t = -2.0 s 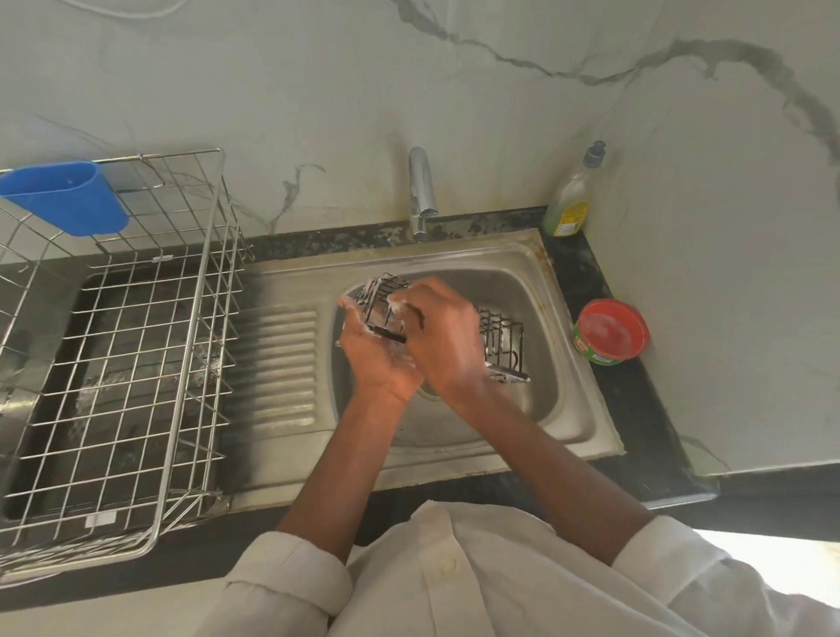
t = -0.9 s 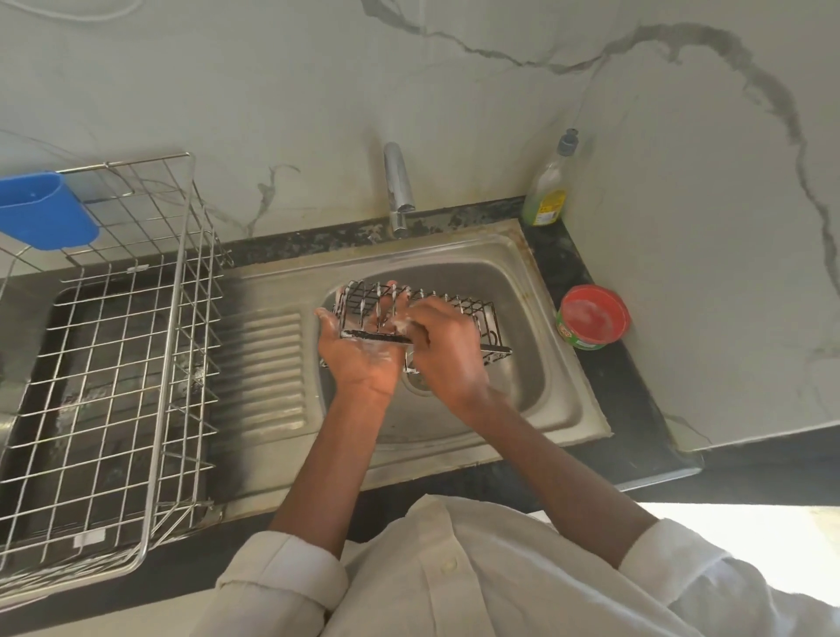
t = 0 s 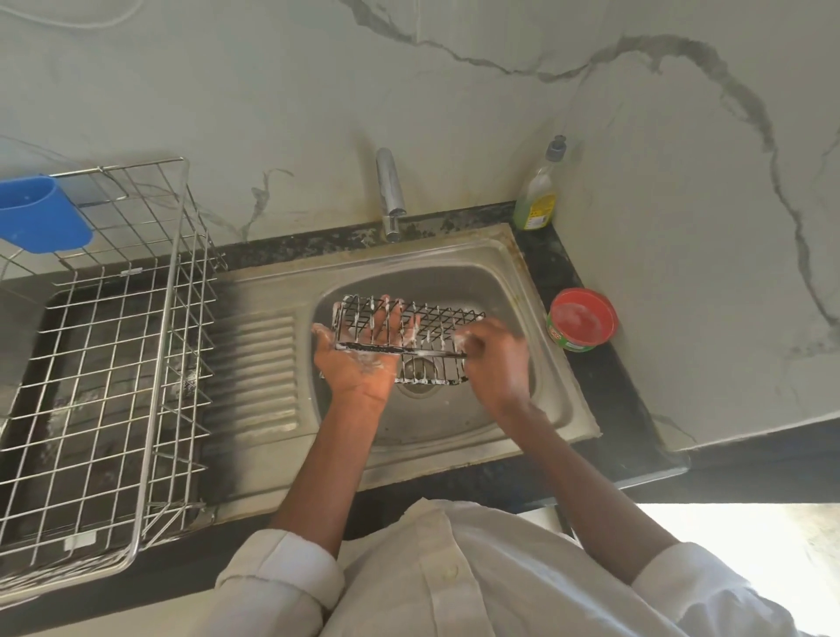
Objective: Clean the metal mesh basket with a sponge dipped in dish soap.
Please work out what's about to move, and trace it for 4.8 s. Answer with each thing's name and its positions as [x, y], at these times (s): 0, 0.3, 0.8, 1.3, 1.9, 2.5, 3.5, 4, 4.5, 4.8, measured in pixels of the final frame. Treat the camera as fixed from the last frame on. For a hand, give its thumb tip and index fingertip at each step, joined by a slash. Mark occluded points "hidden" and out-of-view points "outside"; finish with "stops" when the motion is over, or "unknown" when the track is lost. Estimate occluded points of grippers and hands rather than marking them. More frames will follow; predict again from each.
small black wire mesh basket: [409, 339] [428, 343] [425, 352] [427, 326] [424, 319] [403, 328] [408, 342] [412, 338] [407, 348] [403, 353]
small green soapy sponge: [462, 341] [430, 299] [449, 303] [441, 288] [453, 283] [394, 346] [379, 342] [370, 341] [415, 306] [425, 337]
left hand: [327, 322]/[368, 306] [337, 295]/[390, 299] [312, 289]/[389, 295] [376, 296]/[419, 308] [370, 289]/[410, 288] [336, 299]/[388, 291] [365, 299]/[421, 312] [350, 296]/[404, 324] [351, 284]/[418, 302] [343, 291]/[416, 306]
right hand: [477, 344]/[457, 334] [452, 306]/[430, 296] [458, 299]/[447, 284] [450, 293]/[440, 275] [468, 291]/[452, 270] [414, 342]/[395, 348] [465, 335]/[434, 318] [385, 340]/[375, 342] [441, 320]/[416, 304] [448, 343]/[427, 336]

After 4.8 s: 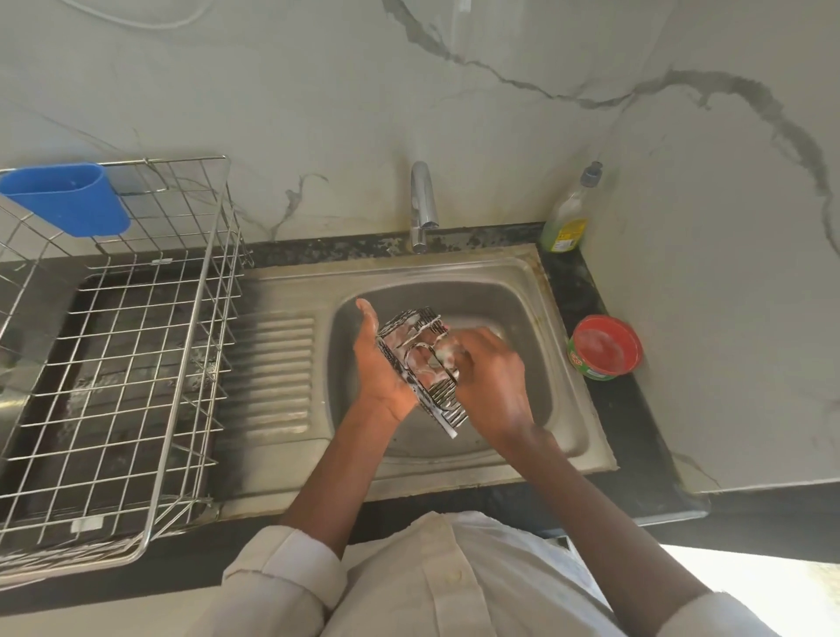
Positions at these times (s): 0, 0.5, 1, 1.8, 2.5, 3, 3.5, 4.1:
small black wire mesh basket: [424, 366] [422, 370] [412, 371] [431, 346] [463, 351] [448, 369] [453, 354] [445, 358]
small green soapy sponge: [449, 352] [447, 344] [472, 364] [482, 338] [498, 330] [465, 339] [444, 327] [463, 332]
left hand: [371, 299]/[440, 320] [369, 300]/[435, 320] [361, 309]/[415, 320] [399, 347]/[417, 334] [386, 303]/[381, 307] [386, 314]/[400, 330] [392, 332]/[402, 333] [388, 335]/[398, 338]
right hand: [471, 361]/[450, 352] [473, 343]/[448, 330] [489, 371]/[472, 357] [489, 342]/[479, 336] [495, 332]/[487, 323] [467, 335]/[457, 333] [473, 327]/[457, 319] [475, 331]/[462, 324]

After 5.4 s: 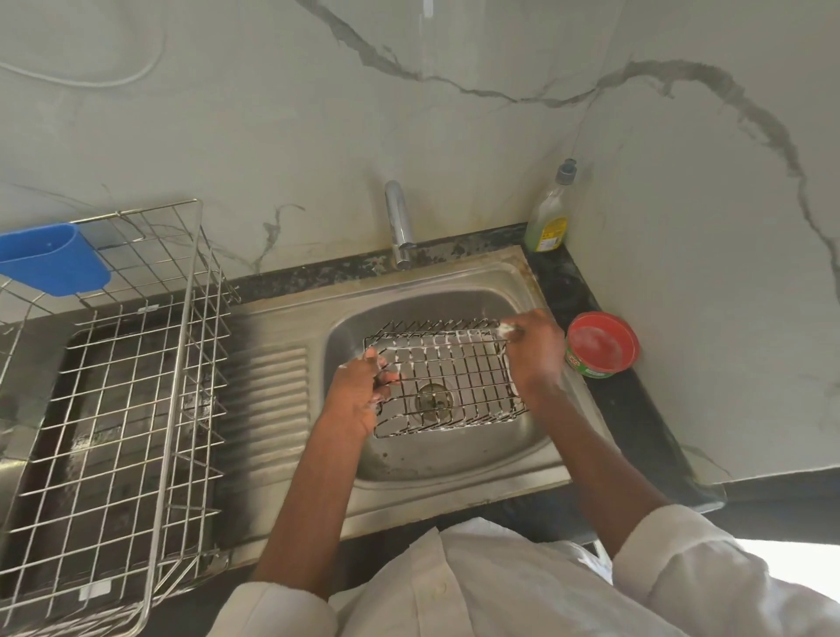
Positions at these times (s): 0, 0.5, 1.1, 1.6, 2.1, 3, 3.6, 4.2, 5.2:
small green soapy sponge: [507, 330] [472, 321] [406, 335] [419, 348] [491, 347] [377, 393] [414, 376] [412, 395] [502, 318]
left hand: [378, 357]/[387, 360] [386, 360]/[393, 359] [386, 360]/[396, 362] [391, 362]/[400, 363] [377, 383]/[379, 377] [367, 379]/[372, 382] [369, 378]/[370, 370] [367, 384]/[376, 375] [353, 396]/[361, 391]
right hand: [525, 342]/[507, 323] [497, 335]/[476, 317] [441, 344]/[417, 333] [444, 361]/[419, 348] [505, 364]/[477, 344] [408, 403]/[377, 392] [442, 385]/[412, 374] [441, 403]/[414, 395] [517, 331]/[503, 316]

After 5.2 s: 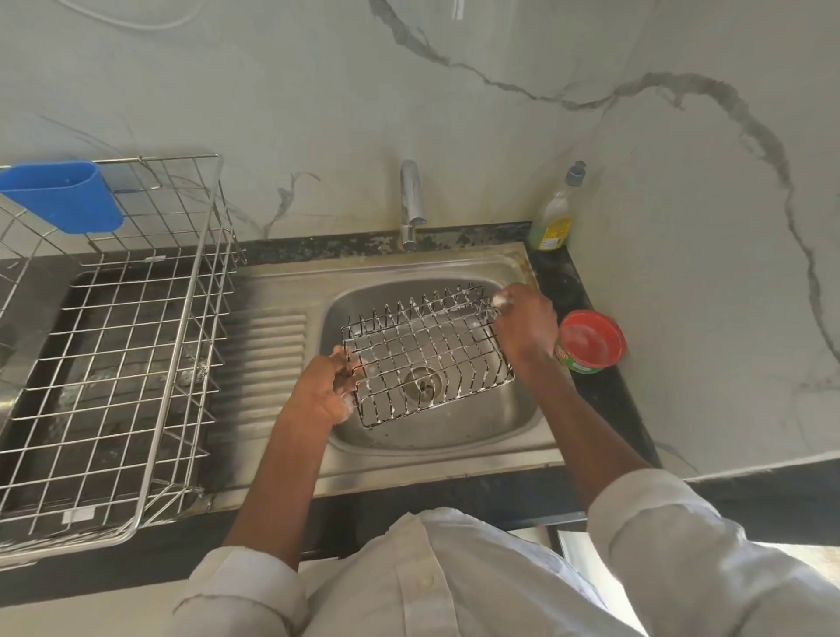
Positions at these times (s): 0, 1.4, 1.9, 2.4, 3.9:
small black wire mesh basket: [427, 355] [417, 327] [409, 324] [413, 331] [411, 353]
small green soapy sponge: [500, 302] [502, 291] [424, 346] [463, 310] [485, 313]
left hand: [349, 361]/[357, 356] [346, 324]/[346, 321] [340, 325]/[350, 329] [385, 324]/[389, 348] [331, 309]/[363, 328]
right hand: [513, 316]/[501, 301] [514, 301]/[504, 290] [444, 346]/[430, 330] [460, 326]/[461, 316] [491, 313]/[482, 302]

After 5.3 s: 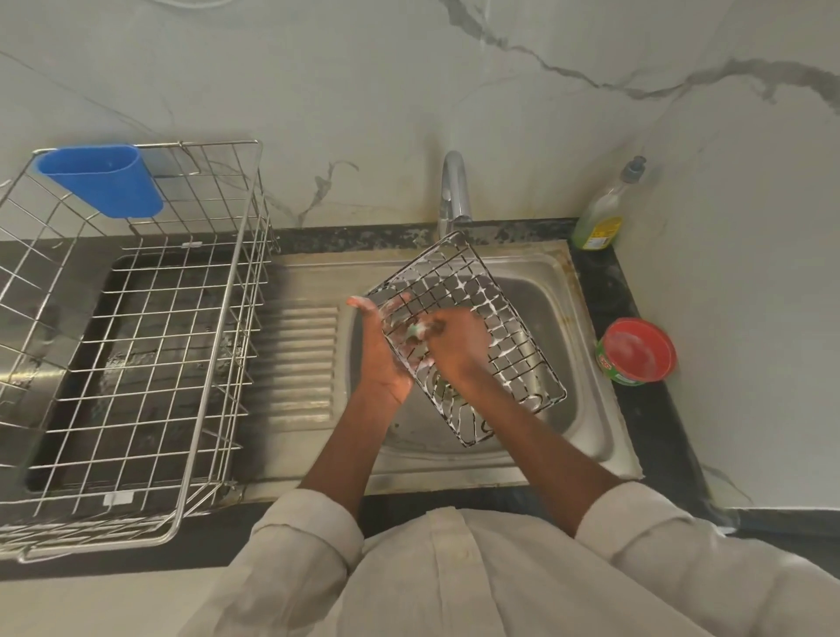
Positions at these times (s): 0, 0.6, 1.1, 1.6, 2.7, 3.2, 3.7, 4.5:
small black wire mesh basket: [462, 339] [442, 328] [442, 328] [437, 324] [482, 371] [472, 370] [471, 356] [457, 347]
small green soapy sponge: [419, 331] [426, 373] [437, 370] [441, 399] [454, 300] [454, 314] [471, 322] [467, 340]
left hand: [363, 292]/[411, 305] [345, 295]/[398, 303] [336, 306]/[392, 304] [332, 304]/[382, 302] [401, 287]/[438, 308] [405, 283]/[423, 305] [391, 289]/[415, 302] [373, 290]/[397, 303]
right hand: [431, 339]/[419, 332] [439, 372]/[428, 363] [446, 379]/[433, 369] [450, 410]/[439, 397] [464, 309]/[450, 296] [475, 330]/[460, 317] [493, 340]/[476, 327] [484, 343]/[480, 340]

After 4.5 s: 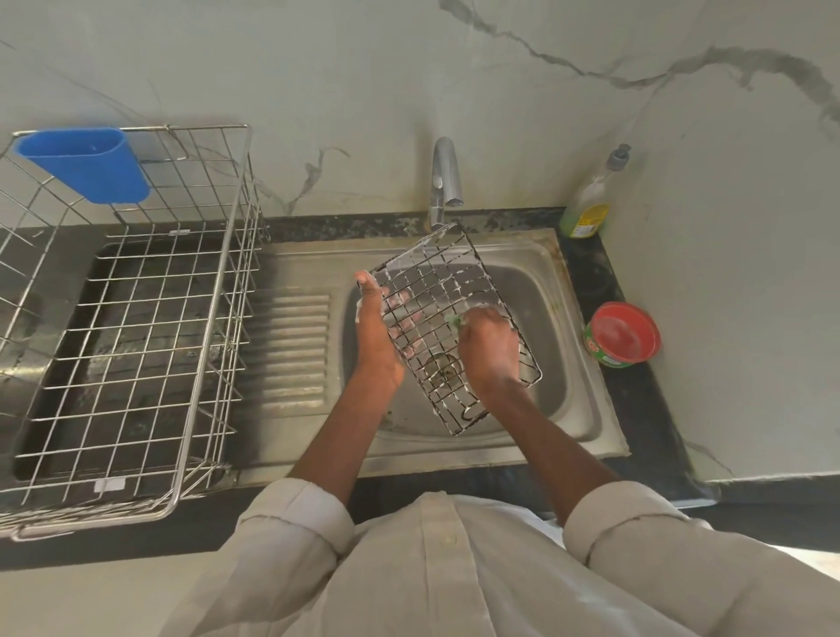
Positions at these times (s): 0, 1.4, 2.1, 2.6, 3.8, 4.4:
small black wire mesh basket: [450, 328] [443, 330] [439, 329] [434, 339] [434, 334] [438, 331]
small green soapy sponge: [459, 323] [446, 334] [425, 378] [444, 381] [441, 414] [445, 364]
left hand: [367, 271]/[390, 287] [369, 269]/[390, 287] [359, 270]/[379, 289] [352, 287]/[374, 301] [368, 275]/[375, 284] [386, 265]/[375, 279]
right hand: [476, 326]/[472, 323] [453, 338]/[451, 333] [434, 382]/[426, 373] [445, 393]/[439, 380] [456, 419]/[440, 408] [459, 379]/[448, 370]

